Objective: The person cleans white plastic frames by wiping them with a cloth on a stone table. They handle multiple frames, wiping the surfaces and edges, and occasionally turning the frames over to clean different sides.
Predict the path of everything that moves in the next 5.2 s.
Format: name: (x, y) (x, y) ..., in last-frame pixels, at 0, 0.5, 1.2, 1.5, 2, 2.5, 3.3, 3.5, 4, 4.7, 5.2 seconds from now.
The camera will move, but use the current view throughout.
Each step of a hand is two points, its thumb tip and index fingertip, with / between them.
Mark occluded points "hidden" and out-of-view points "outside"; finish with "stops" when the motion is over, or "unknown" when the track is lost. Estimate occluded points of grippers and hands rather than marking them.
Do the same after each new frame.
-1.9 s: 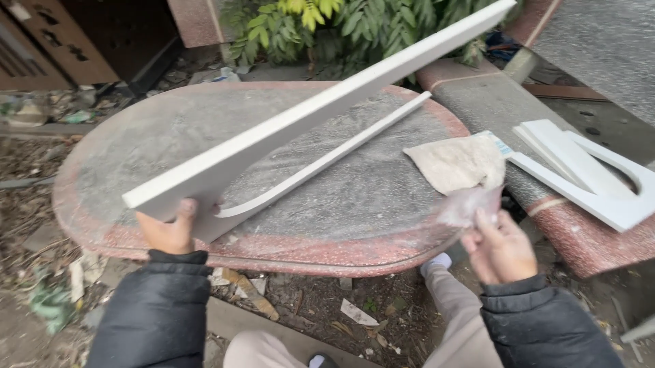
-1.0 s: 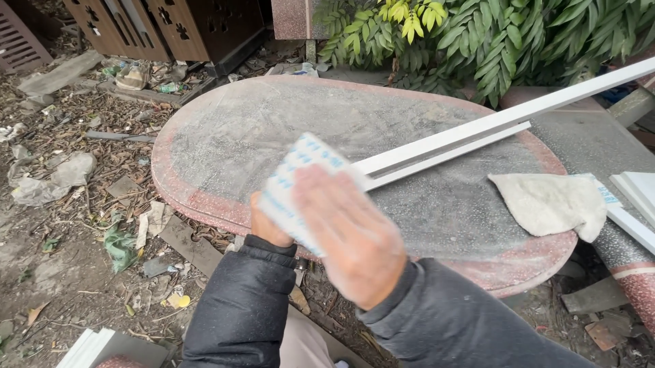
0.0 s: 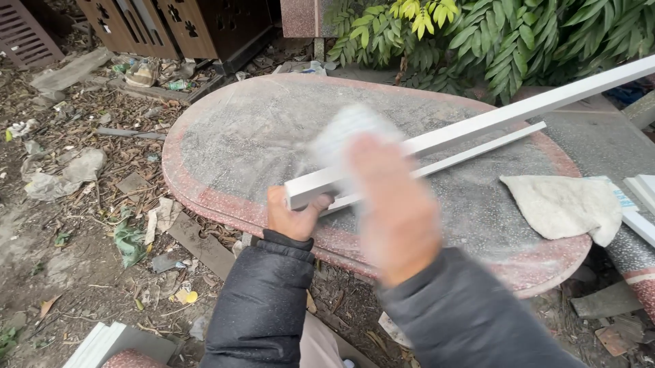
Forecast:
white U-shaped plastic frame: (450, 136) (452, 134) (457, 130) (467, 125) (426, 98) (455, 120) (441, 124) (453, 116) (447, 111) (427, 120) (433, 112)
sandpaper sheet with blue-printed back: (353, 145) (346, 142) (324, 159) (383, 139) (432, 147) (534, 152) (437, 111) (295, 149) (387, 126) (549, 74) (589, 60)
left hand: (327, 198)/(328, 183) (316, 191)/(319, 177) (324, 170)/(323, 185) (340, 182)/(331, 204) (329, 156)/(320, 187) (319, 184)/(319, 166) (321, 189)/(324, 176) (318, 185)/(324, 180) (321, 171)/(308, 186) (300, 186)/(284, 162) (291, 174)/(284, 158)
right hand: (372, 184)/(358, 151) (403, 186)/(352, 145) (353, 175)/(326, 150) (414, 171)/(387, 147) (445, 168)/(435, 146) (589, 149)/(567, 165) (431, 136)/(412, 120) (270, 200)/(262, 167) (353, 170)/(342, 144) (523, 86)/(498, 84) (565, 70)/(541, 56)

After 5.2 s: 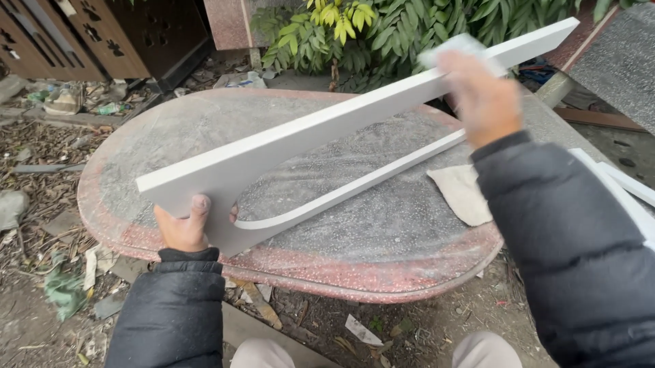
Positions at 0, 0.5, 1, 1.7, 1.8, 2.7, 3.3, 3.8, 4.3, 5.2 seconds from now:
white U-shaped plastic frame: (343, 119) (341, 99) (364, 128) (358, 129) (360, 125) (358, 122) (357, 114) (361, 106) (358, 111) (357, 103)
sandpaper sheet with blue-printed back: (461, 59) (443, 51) (531, 54) (532, 60) (466, 88) (593, 48) (548, 43) (592, 33) (592, 33) (513, 53)
left hand: (201, 200)/(199, 182) (190, 120)/(102, 97) (350, 156)/(308, 154) (358, 148)/(309, 150) (355, 147)/(307, 147) (360, 135)/(300, 150) (358, 133)/(292, 146) (360, 127)/(296, 140) (356, 125)/(294, 137) (352, 123)/(290, 133)
right hand: (443, 70)/(422, 59) (422, 67)/(413, 50) (514, 62)/(507, 48) (511, 68)/(503, 56) (447, 120)/(438, 104) (582, 59)/(578, 42) (535, 46)/(516, 44) (582, 43)/(562, 22) (588, 36)/(564, 26) (502, 78)/(494, 57)

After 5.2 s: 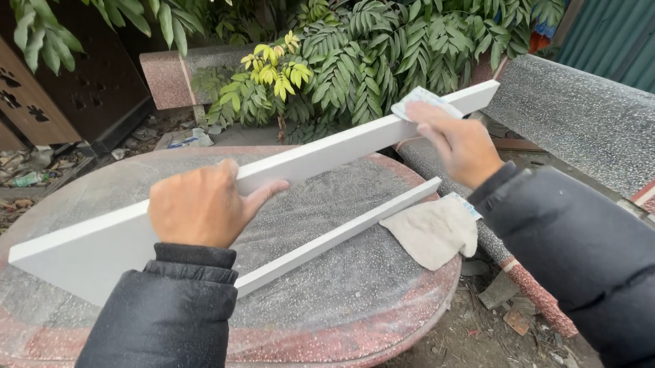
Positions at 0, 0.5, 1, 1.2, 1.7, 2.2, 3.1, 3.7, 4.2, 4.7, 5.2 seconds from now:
white U-shaped plastic frame: (287, 166) (288, 163) (286, 160) (271, 164) (277, 162) (286, 153) (262, 179) (255, 167) (256, 165) (252, 163) (252, 162)
sandpaper sheet with blue-printed back: (426, 106) (479, 82) (465, 79) (341, 125) (277, 136) (235, 143) (13, 215) (110, 292) (132, 310) (46, 239) (50, 202)
left hand: (285, 186)/(218, 205) (288, 179)/(220, 197) (291, 176)/(223, 194) (280, 185)/(223, 182) (273, 184)/(230, 183) (217, 170)/(219, 144) (11, 265)/outside (116, 310)/(101, 278) (142, 328)/(119, 298) (59, 261)/(30, 226) (68, 243)/(34, 212)
right hand: (421, 128)/(410, 110) (477, 100)/(455, 79) (466, 99)/(438, 76) (342, 148)/(328, 152) (258, 161)/(249, 150) (215, 178)/(202, 163) (142, 251)/(195, 204) (148, 231)/(207, 186) (146, 234)/(201, 186) (141, 228)/(199, 183) (139, 225)/(196, 180)

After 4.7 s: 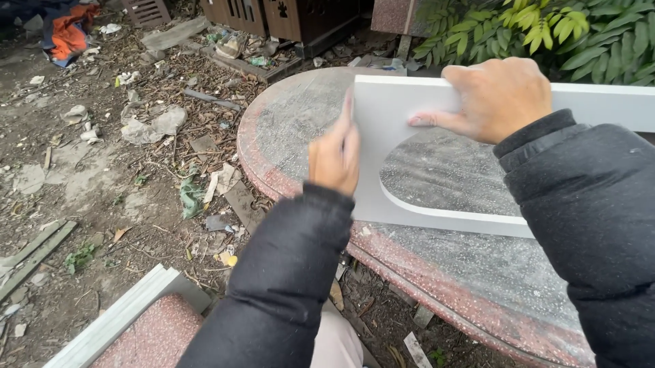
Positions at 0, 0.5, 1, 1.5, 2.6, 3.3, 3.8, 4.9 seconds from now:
white U-shaped plastic frame: (558, 104) (555, 102) (554, 104) (563, 98) (584, 102) (604, 109) (593, 110) (587, 106)
sandpaper sheet with blue-printed back: (350, 102) (356, 75) (348, 136) (349, 206) (585, 184) outside outside outside
left hand: (350, 123)/(346, 88) (351, 113)/(343, 79) (351, 159)/(346, 124) (353, 215)/(348, 192) (478, 92)/(426, 83) (518, 117)/(462, 96) stops
right hand: (409, 124)/(476, 105) (406, 121)/(473, 101) (406, 121)/(473, 100) (407, 120)/(469, 101) (619, 199)/(611, 189) outside outside outside

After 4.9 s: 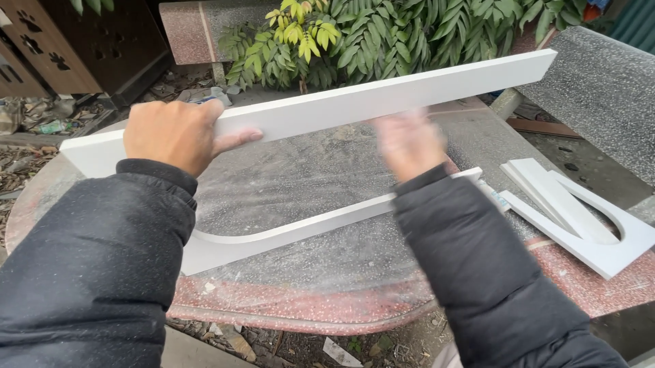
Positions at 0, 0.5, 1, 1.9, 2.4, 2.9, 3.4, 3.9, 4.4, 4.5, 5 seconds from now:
white U-shaped plastic frame: (307, 112) (304, 113) (310, 111) (314, 110) (316, 112) (314, 115) (315, 114) (328, 109) (303, 115) (301, 115) (293, 115)
sandpaper sheet with blue-printed back: (401, 118) (497, 99) (497, 93) (529, 83) (517, 88) (505, 82) (500, 96) (404, 115) (266, 149) (200, 176) (191, 200)
left hand: (257, 136)/(209, 134) (257, 140)/(195, 137) (258, 139)/(197, 136) (259, 140)/(196, 141) (258, 144)/(193, 144) (259, 144)/(195, 143) (263, 142)/(200, 140) (182, 150)/(134, 150) (182, 146)/(137, 150) (183, 148)/(138, 149) (188, 145)/(136, 150)
right hand: (419, 110)/(407, 106) (458, 108)/(479, 99) (487, 100)/(490, 93) (537, 84)/(526, 77) (532, 82)/(522, 77) (541, 86)/(532, 79) (510, 92)/(500, 84) (416, 108)/(406, 103) (252, 141)/(249, 134) (230, 143)/(225, 141) (196, 198)/(196, 189)

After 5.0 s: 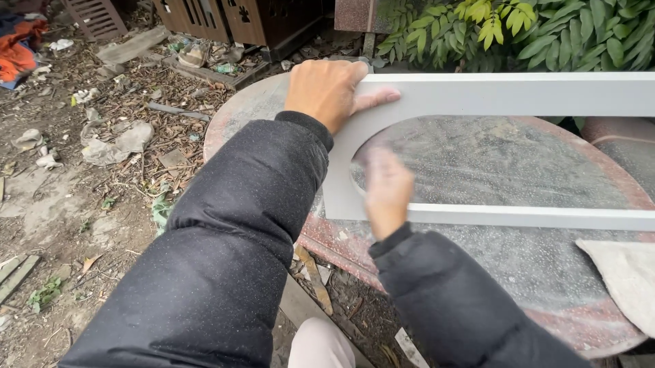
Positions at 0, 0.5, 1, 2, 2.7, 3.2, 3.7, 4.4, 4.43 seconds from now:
white U-shaped plastic frame: (522, 95) (516, 104) (533, 98) (521, 99) (511, 98) (507, 97) (507, 99) (523, 89) (524, 90)
sandpaper sheet with blue-printed back: (372, 153) (413, 137) (437, 129) (359, 180) (358, 170) (352, 188) (355, 183) (354, 174) (353, 169)
left hand: (397, 103)/(348, 96) (398, 103)/(349, 97) (398, 106)/(350, 99) (400, 100)/(345, 97) (402, 100)/(348, 96) (403, 98)/(347, 94) (404, 99)/(346, 94) (426, 106)/(371, 90) (426, 106)/(372, 90)
right hand: (381, 153)/(377, 145) (403, 136)/(387, 146) (379, 148)/(374, 148) (357, 207)/(357, 186) (351, 186)/(362, 158) (344, 209)/(357, 172) (355, 199)/(358, 177) (379, 213)/(357, 172) (371, 203)/(356, 168)

